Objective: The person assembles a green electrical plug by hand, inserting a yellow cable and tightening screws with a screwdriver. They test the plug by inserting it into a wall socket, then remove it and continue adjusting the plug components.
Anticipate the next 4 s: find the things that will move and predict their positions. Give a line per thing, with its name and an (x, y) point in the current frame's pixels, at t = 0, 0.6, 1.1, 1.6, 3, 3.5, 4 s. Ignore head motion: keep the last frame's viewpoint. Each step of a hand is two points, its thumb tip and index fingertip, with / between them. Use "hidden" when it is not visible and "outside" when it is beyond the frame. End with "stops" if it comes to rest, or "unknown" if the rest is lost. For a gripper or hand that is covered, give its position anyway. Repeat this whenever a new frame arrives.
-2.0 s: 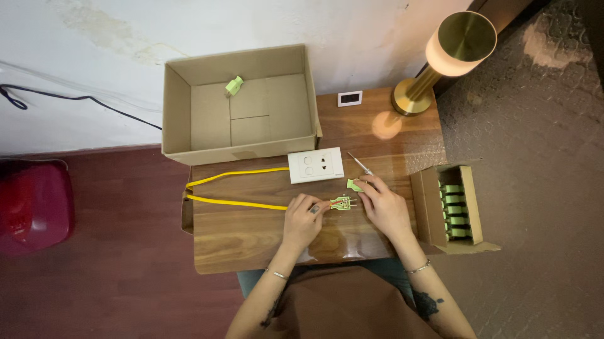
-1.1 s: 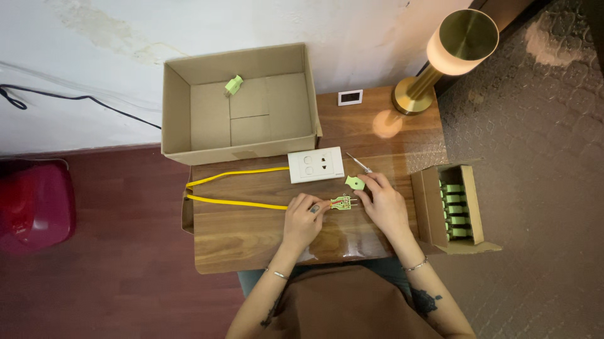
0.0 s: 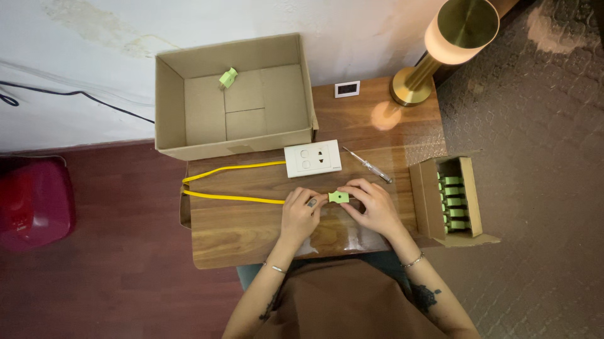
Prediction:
left hand: (326, 199)/(326, 198) (326, 199)/(326, 199) (328, 201)/(326, 196) (340, 206)/(337, 197) (337, 209)/(337, 207) (336, 193)/(340, 192) (330, 192)/(333, 195)

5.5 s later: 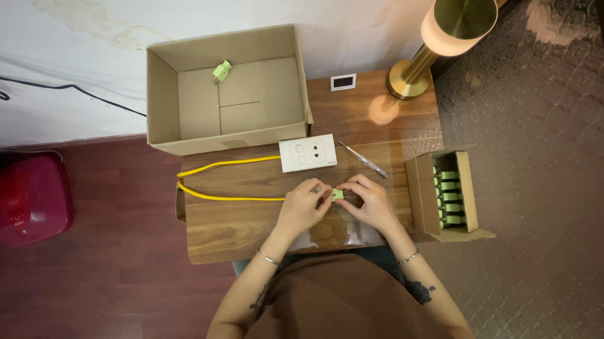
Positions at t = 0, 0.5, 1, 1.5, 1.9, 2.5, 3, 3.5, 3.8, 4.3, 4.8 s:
green plug body: (337, 195) (339, 194) (338, 195) (335, 195) (337, 196) (333, 180) (334, 178) (335, 180) (335, 181) (334, 179) (332, 177)
green plug cover: (337, 195) (339, 194) (338, 195) (335, 195) (337, 196) (333, 180) (334, 178) (335, 180) (335, 181) (334, 179) (332, 177)
left hand: (330, 197)/(329, 193) (333, 200)/(333, 195) (331, 203)/(333, 197) (325, 202)/(333, 198) (326, 200)/(331, 195) (330, 189)/(330, 180) (334, 187)/(330, 178) (335, 191)/(333, 180) (334, 192)/(334, 180) (331, 188)/(331, 179) (329, 186)/(328, 178)
right hand: (338, 200)/(338, 189) (338, 201)/(337, 189) (337, 201)/(337, 189) (338, 204)/(337, 189) (333, 204)/(335, 190) (345, 189)/(345, 185) (346, 186)/(346, 184) (342, 187)/(342, 186) (339, 185)/(342, 186) (366, 172)/(369, 166) (366, 174)/(373, 171)

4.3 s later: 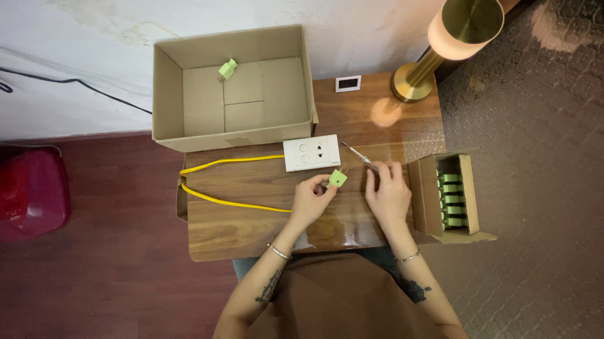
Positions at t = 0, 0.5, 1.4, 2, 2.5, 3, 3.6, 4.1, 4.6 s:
clear-handled screwdriver: (366, 161) (366, 165) (362, 194) stops
right hand: (370, 173)/(373, 167) (370, 175)/(377, 172) (368, 201)/(370, 198) (360, 201)/(366, 196) (365, 197)/(368, 189) (362, 204)/(364, 203) stops

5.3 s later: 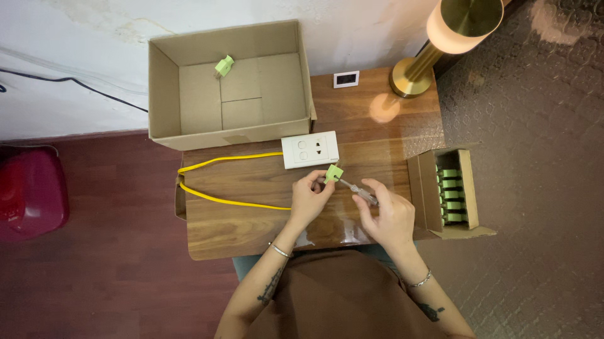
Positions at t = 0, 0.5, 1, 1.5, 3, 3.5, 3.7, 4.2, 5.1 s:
right hand: (356, 197)/(364, 183) (360, 198)/(361, 187) (363, 200)/(363, 189) (361, 197)/(366, 193) (360, 201)/(362, 196) (359, 196)/(367, 194) (357, 193)/(369, 196) (358, 199)/(359, 195) (356, 194)/(362, 193)

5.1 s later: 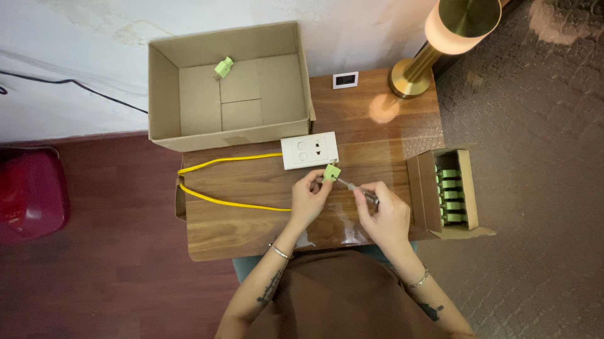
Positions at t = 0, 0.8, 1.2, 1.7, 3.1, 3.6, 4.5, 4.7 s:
clear-handled screwdriver: (357, 189) (355, 191) (355, 189) (356, 192) (360, 191) (376, 169) (369, 162) (369, 162)
right hand: (357, 194)/(363, 193) (356, 197)/(361, 196) (356, 191)/(364, 196) (355, 199)/(360, 195) (361, 192)/(365, 195) (378, 176)/(386, 175) (359, 185)/(359, 176) (345, 189)/(341, 180)

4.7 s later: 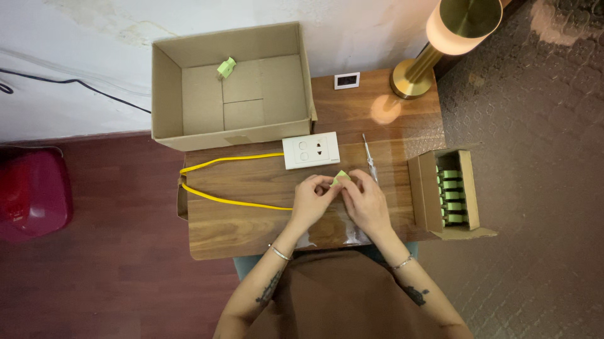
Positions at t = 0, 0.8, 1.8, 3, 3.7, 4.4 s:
green plug body: (341, 177) (330, 152) (319, 146) stops
yellow cable: (236, 202) (246, 180) (242, 169) stops
left hand: (338, 187)/(335, 182) (321, 187)/(326, 184) (311, 159)/(299, 140) (309, 159)/(303, 145) stops
right hand: (346, 189)/(342, 180) (325, 160)/(325, 149) (311, 151)/(316, 140) stops

